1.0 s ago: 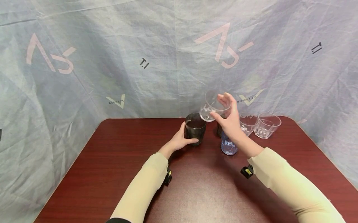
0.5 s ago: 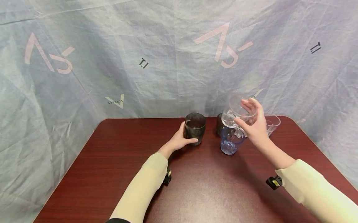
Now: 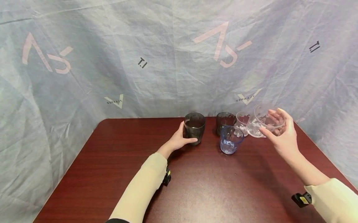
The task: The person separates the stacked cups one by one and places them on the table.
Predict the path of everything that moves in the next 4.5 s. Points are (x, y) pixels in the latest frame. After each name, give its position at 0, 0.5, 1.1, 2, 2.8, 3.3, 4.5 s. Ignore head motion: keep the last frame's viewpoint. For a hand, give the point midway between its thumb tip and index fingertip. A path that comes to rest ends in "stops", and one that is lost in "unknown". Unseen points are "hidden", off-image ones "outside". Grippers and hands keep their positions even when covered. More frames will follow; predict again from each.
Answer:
clear plastic cup: (265, 122) (266, 134) (257, 141) stops
right hand: (270, 119) (271, 132) (261, 138) (262, 130) (229, 114) (207, 113) (197, 118)

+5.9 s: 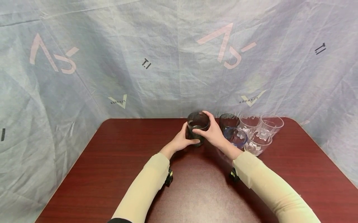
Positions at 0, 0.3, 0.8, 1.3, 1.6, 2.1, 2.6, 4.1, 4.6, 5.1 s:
dark gray plastic cup: (198, 125) (202, 121) (213, 115) (234, 115) (253, 117) (291, 124) (298, 134) (282, 143) stops
dark gray plastic cup: (196, 136) (196, 136) (196, 136) (196, 136) (196, 136) (196, 136) (196, 136) (196, 134) (204, 140) (232, 158)
right hand: (199, 120) (203, 116) (215, 111) (238, 110) (257, 112) (299, 120) (302, 131) (286, 137) stops

